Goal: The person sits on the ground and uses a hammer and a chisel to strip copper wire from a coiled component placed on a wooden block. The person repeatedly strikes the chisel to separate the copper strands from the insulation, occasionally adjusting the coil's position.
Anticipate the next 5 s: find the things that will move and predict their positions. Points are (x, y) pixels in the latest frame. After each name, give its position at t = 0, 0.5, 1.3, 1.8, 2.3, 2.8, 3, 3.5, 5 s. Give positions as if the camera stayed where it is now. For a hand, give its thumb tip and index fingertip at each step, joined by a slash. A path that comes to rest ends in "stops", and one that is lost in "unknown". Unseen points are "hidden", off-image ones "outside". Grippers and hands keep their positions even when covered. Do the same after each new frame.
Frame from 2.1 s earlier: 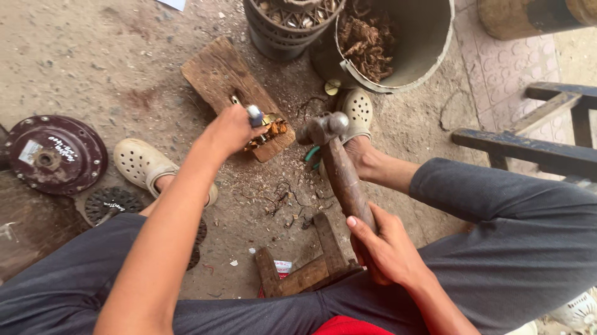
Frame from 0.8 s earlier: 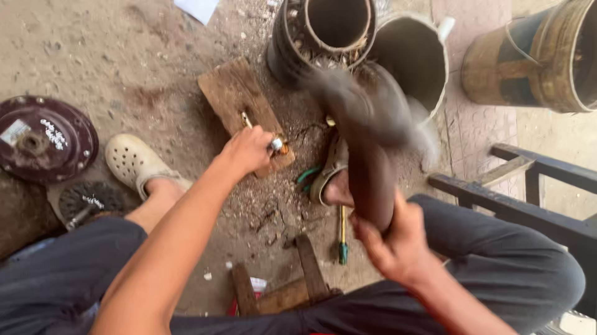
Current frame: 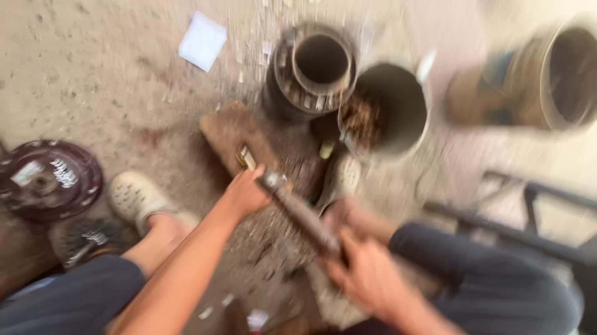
ball-peen hammer with wooden handle: (298, 211) (330, 207) (323, 195) (363, 208) (360, 206) (347, 203) (351, 183) (316, 195) (317, 202)
blue-handled chisel: (274, 164) (274, 171) (271, 172) (247, 148) (256, 145) (274, 153) (278, 159) hidden hidden
copper-wound stator with metal shaft: (256, 168) (266, 162) (263, 163) (273, 161) (276, 160) (281, 161) (273, 156) (261, 153) (259, 158)
left hand: (279, 172)/(267, 159) (272, 174)/(268, 161) (275, 174)/(269, 158) (268, 153)/(267, 147) (274, 148)/(269, 144) (273, 156)/(268, 151) (273, 169)/(277, 146) (272, 161)/(271, 148) (277, 174)/(276, 145)
right hand: (328, 250)/(343, 232) (333, 252)/(346, 236) (339, 250)/(346, 240) (363, 251)/(365, 253) (358, 249)/(361, 250) (355, 248)/(358, 246) (354, 242)/(355, 224) (338, 245)/(353, 232) (330, 242)/(344, 228)

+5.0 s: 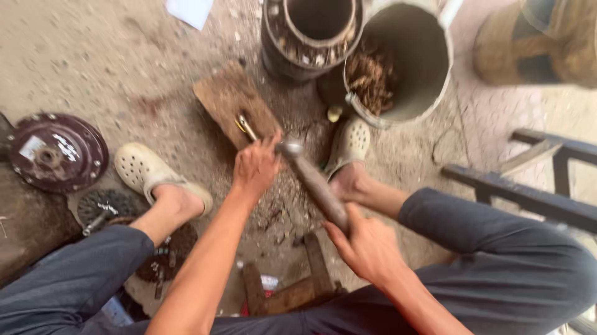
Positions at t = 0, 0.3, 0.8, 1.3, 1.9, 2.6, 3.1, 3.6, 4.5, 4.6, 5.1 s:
ball-peen hammer with wooden handle: (315, 184) (314, 183) (380, 190) (381, 192) (373, 190) (358, 182) (333, 175) (336, 173) (327, 168) (328, 168) (334, 171)
blue-handled chisel: hidden hidden (261, 135) (222, 112) (282, 141) (229, 130) (264, 142) (253, 153) (254, 140) (254, 142) (257, 147)
copper-wound stator with metal shaft: (259, 141) (259, 141) (276, 143) (266, 146) (275, 140) (268, 142) (275, 139) (273, 143) (265, 131) (267, 130) (271, 130)
left hand: (279, 157)/(277, 127) (278, 156)/(277, 129) (274, 140)/(266, 128) (236, 109)/(229, 109) (282, 136)/(277, 130) (236, 131)/(240, 125) (261, 148)/(260, 139) (262, 159)/(255, 141) (265, 134)/(267, 132) (266, 136)/(266, 130) (266, 140)/(264, 132)
right hand: (328, 225)/(344, 210) (326, 227)/(341, 216) (380, 221)/(374, 228) (378, 217)/(371, 228) (369, 216)/(364, 225) (354, 212)/(357, 218) (330, 204)/(343, 212) (331, 202)/(342, 209) (323, 198)/(339, 205) (325, 199)/(340, 208) (330, 202)/(346, 203)

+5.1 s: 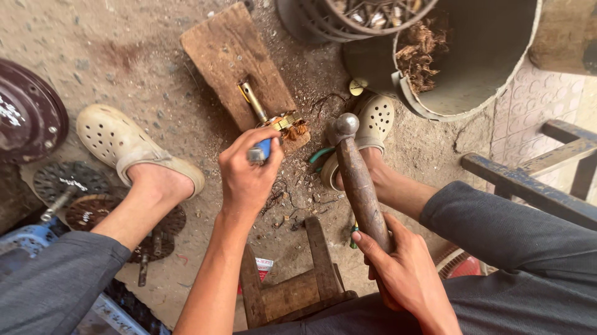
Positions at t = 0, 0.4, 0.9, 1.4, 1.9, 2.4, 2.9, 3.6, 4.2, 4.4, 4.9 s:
ball-peen hammer with wooden handle: (359, 186) (369, 189) (366, 215) (353, 208) (368, 205) (345, 199) (341, 209) (385, 178) (397, 194) (400, 192) (393, 197)
blue-handled chisel: (262, 149) (284, 155) (296, 147) (291, 143) (290, 156) (293, 141) (289, 129) (305, 135) (294, 124) (251, 128) (274, 148)
copper-wound stator with metal shaft: (285, 128) (289, 122) (291, 125) (291, 128) (288, 142) (286, 125) (276, 120) (277, 123) (272, 123) (283, 111) (282, 125)
left hand: (275, 140)/(274, 130) (286, 139)/(282, 122) (290, 131)/(287, 104) (279, 139)/(276, 111) (286, 137)/(274, 112) (285, 133)/(272, 103) (278, 147)/(271, 122) (301, 142)/(287, 110) (251, 136)/(251, 115) (266, 136)/(256, 119) (265, 138)/(264, 108)
right hand: (353, 232)/(368, 226) (362, 237)/(374, 229) (369, 274)/(380, 231) (351, 268)/(357, 253) (363, 260)/(369, 240) (354, 258)/(365, 235) (347, 289)/(361, 262) (375, 230)/(374, 222) (389, 222)/(377, 226) (392, 220)/(377, 222) (386, 218)/(371, 222)

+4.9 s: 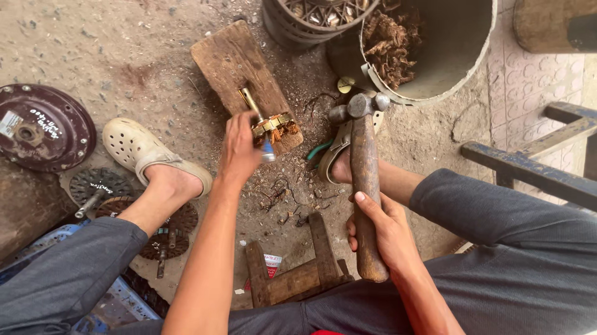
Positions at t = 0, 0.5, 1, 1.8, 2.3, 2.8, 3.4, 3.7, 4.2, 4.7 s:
ball-peen hammer with wooden handle: (365, 175) (355, 171) (311, 194) (343, 162) (344, 155) (340, 161) (336, 159) (337, 158) (318, 168) (279, 164)
blue-handled chisel: (267, 149) (260, 137) (263, 155) (224, 141) (240, 136) (250, 143) (240, 141) (212, 137) (257, 172) (312, 163)
copper-wound stator with metal shaft: (273, 128) (275, 129) (263, 145) (268, 128) (268, 128) (271, 130) (263, 128) stops
left hand: (259, 141)/(255, 113) (264, 133)/(256, 122) (268, 146)/(247, 119) (232, 133)/(234, 129) (246, 133)/(247, 137) (254, 142)/(251, 128) (251, 141)/(246, 125) (230, 128)/(227, 134) (278, 163)/(264, 166) (255, 168)/(252, 155)
right hand: (359, 193)/(349, 201) (344, 214)/(348, 212) (312, 240)/(322, 213) (326, 190)/(329, 191) (325, 180)/(331, 176) (321, 187)/(329, 189) (321, 187)/(327, 187) (328, 188)/(339, 190) (312, 203)/(323, 166) (305, 168)/(302, 157)

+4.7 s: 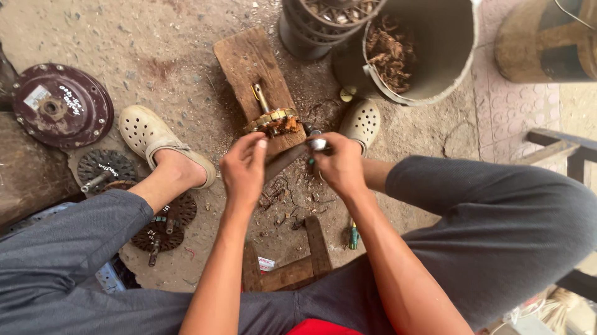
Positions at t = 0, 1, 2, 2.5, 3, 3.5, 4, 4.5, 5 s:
ball-peen hammer with wooden handle: (285, 158) (285, 158) (304, 166) (304, 161) (349, 173) (321, 147) (317, 147) (360, 132) (334, 147)
blue-handled chisel: (317, 145) (284, 126) (288, 127) (281, 132) (284, 119) (275, 117) (279, 117) (282, 116) (275, 132)
copper-wound stator with metal shaft: (272, 123) (268, 119) (289, 111) (287, 119) (284, 125) (273, 125) (268, 119) (279, 117) (272, 133)
left hand: (265, 145)/(263, 135) (260, 127)/(257, 118) (291, 128)/(278, 99) (291, 131)/(278, 109) (284, 121)/(272, 102) (275, 121)/(266, 107) (285, 123)/(271, 99) (283, 135)/(272, 115) (283, 124)/(269, 101)
right hand: (311, 149)/(309, 139) (278, 123)/(275, 115) (265, 192)/(273, 195) (287, 169)/(283, 180) (343, 243)/(342, 215) (338, 191)/(354, 176) (335, 187)/(351, 165) (344, 185)/(351, 174) (336, 185)/(352, 181)

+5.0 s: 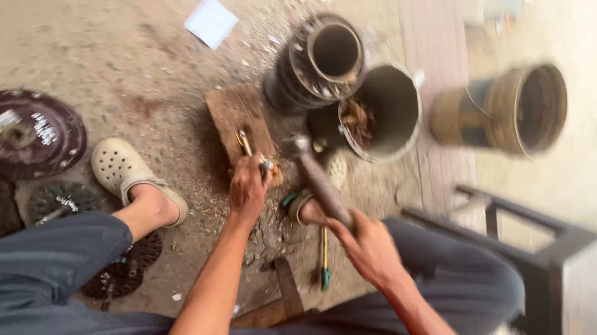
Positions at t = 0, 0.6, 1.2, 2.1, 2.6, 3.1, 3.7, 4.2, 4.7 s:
ball-peen hammer with wooden handle: (320, 181) (311, 186) (306, 189) (325, 161) (299, 148) stops
blue-handled chisel: (266, 165) hidden hidden (268, 156) (276, 145) (285, 133) (289, 168) (294, 189) (278, 178)
copper-wound stator with metal shaft: (264, 166) (264, 156) (268, 150) (274, 155) (264, 156) stops
left hand: (274, 158)/(262, 136) (274, 158)/(264, 138) (274, 155)/(264, 132) (274, 158)/(263, 140) (246, 148)/(256, 138) (241, 142)/(249, 134) (241, 143)/(245, 136) (239, 144)/(249, 138) (237, 141)/(244, 136)
right hand: (333, 217)/(343, 213) (334, 224)/(341, 206) (330, 229)/(343, 216) (325, 184)/(331, 193) (273, 164)/(271, 137) (280, 137)/(277, 135) (285, 167)/(285, 166) (300, 194)/(299, 186) (288, 183)/(283, 180)

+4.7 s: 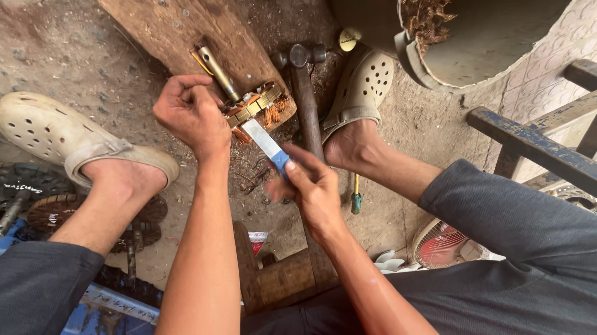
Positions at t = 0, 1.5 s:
copper-wound stator with metal shaft: (256, 108) (264, 147)
left hand: (199, 88)/(208, 81) (272, 140)/(264, 103)
right hand: (289, 165)/(283, 148) (274, 129)/(267, 140)

